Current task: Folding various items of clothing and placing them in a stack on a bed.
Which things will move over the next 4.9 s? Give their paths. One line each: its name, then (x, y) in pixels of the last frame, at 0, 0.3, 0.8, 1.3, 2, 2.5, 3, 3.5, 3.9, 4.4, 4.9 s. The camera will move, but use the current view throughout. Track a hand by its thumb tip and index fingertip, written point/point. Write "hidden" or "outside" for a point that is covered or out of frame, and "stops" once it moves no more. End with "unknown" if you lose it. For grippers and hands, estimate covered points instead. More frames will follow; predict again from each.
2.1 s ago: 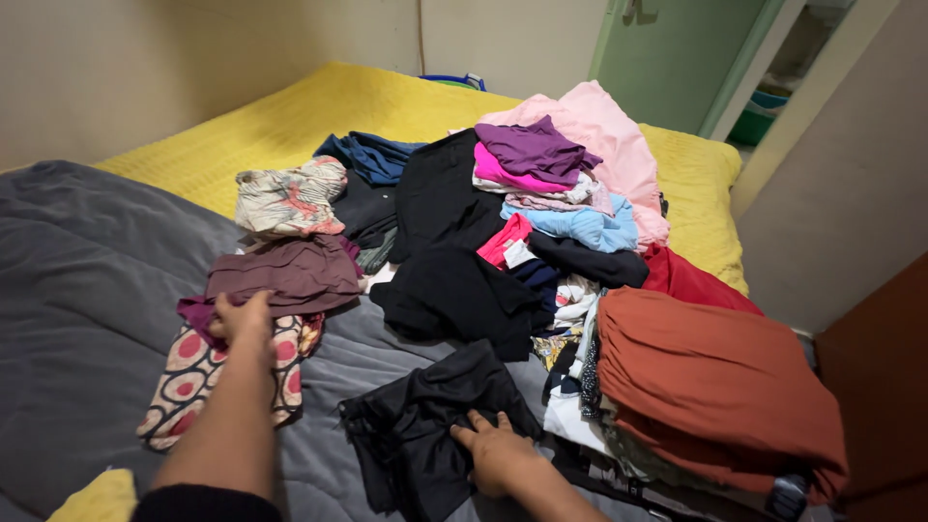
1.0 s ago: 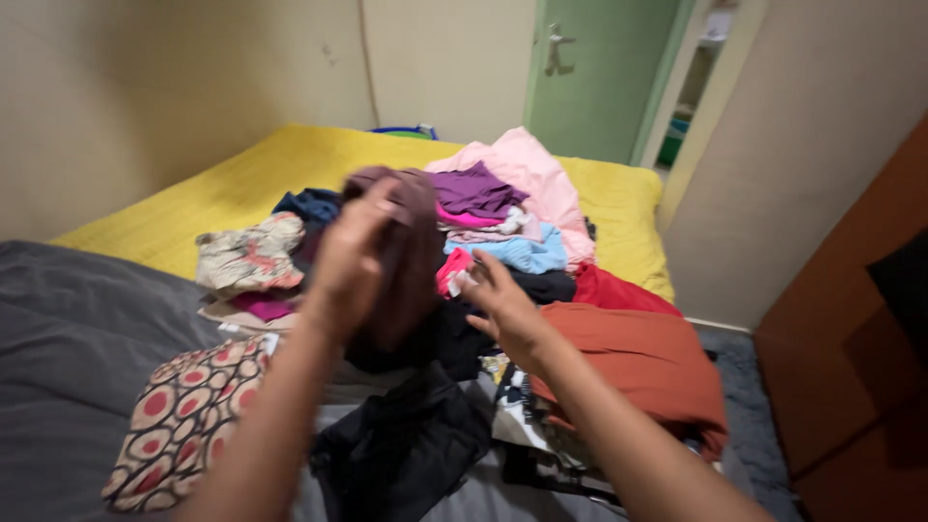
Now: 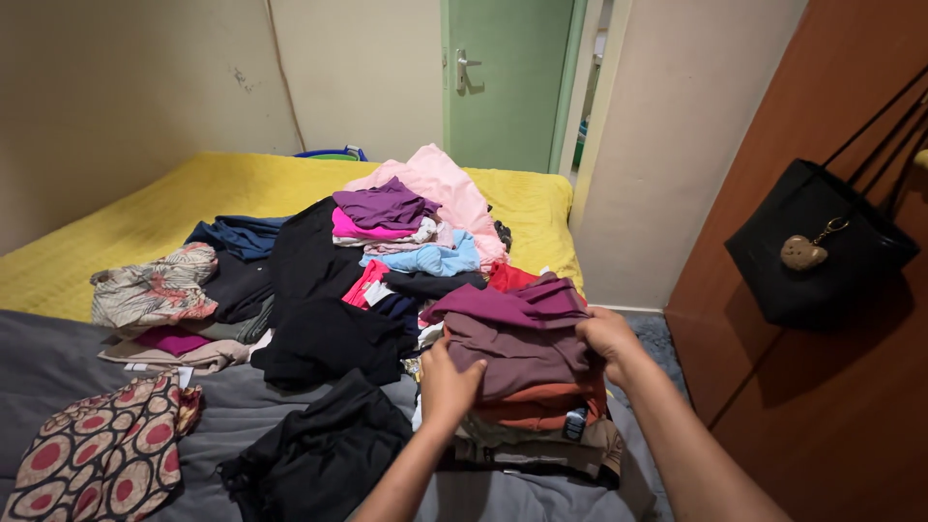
mauve and magenta leggings: (513, 334) (520, 329) (515, 335) (547, 336) (550, 330) (500, 335) (485, 331) (489, 345) (516, 341) (495, 330) (508, 323)
left hand: (480, 364)/(449, 335) (469, 352)/(451, 344) (490, 348)/(463, 342) (493, 328)/(482, 327) (501, 290)/(505, 293) (425, 289)/(439, 297) (396, 292)/(409, 292) (366, 328)/(398, 310) (473, 323)/(433, 301) (522, 342)/(518, 326) (450, 249)/(455, 259)
right hand: (579, 334)/(570, 321) (585, 321)/(578, 305) (533, 330)/(559, 293) (639, 286)/(623, 282) (617, 309)/(617, 311) (614, 333)/(611, 339) (604, 337)/(586, 362) (638, 307)/(641, 300) (664, 279)/(659, 279) (660, 292)/(656, 280) (681, 287)/(671, 279)

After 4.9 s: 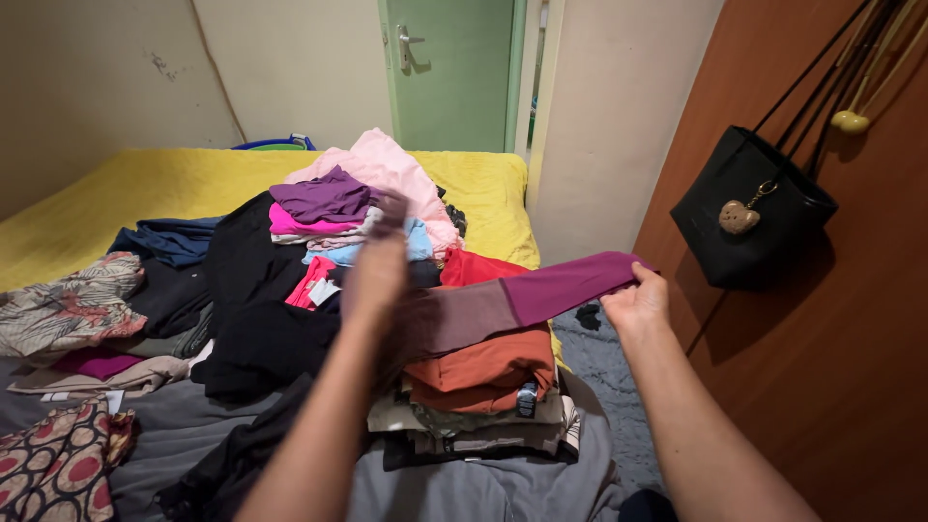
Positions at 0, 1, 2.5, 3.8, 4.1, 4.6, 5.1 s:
mauve and magenta leggings: (464, 312) (432, 332) (429, 228) (459, 320) (463, 319) (457, 340) (457, 340)
left hand: (397, 240)/(403, 250) (515, 346)/(495, 341) (337, 182)/(378, 175) (387, 333)/(381, 334) (393, 314)/(359, 295) (453, 331)/(435, 315) (443, 335)/(421, 316)
right hand: (634, 261)/(624, 254) (492, 287)/(498, 267) (487, 279)/(444, 290) (551, 293)/(554, 279) (520, 283)/(528, 254) (457, 344)/(474, 304) (453, 350)/(476, 305)

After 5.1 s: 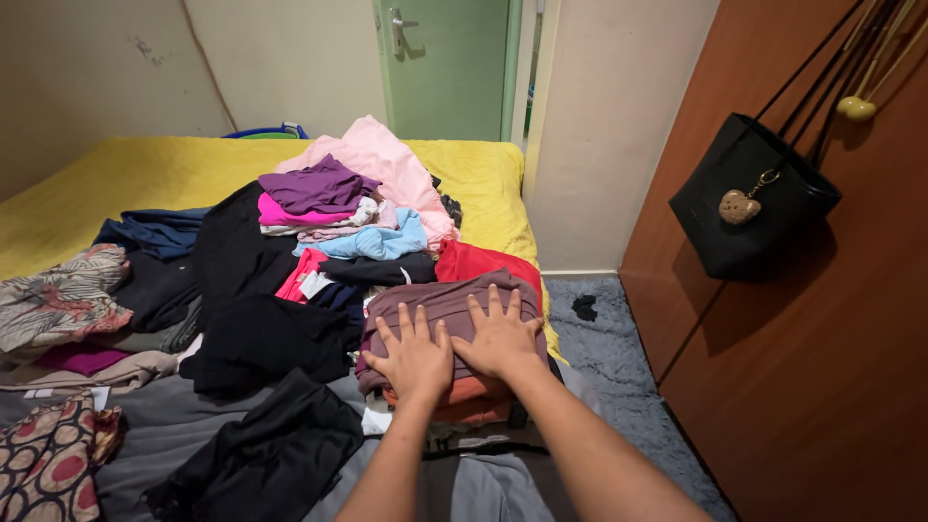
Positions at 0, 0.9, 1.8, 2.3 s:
black knit garment: (271, 345) (271, 345) (268, 352) (127, 420)
left hand: (440, 326)/(417, 307) (440, 337)/(417, 311) (280, 368)/(276, 376) (2, 436)/(20, 424)
right hand: (449, 341)/(473, 295) (446, 344)/(472, 299) (459, 345)/(472, 308) (456, 351)/(449, 319)

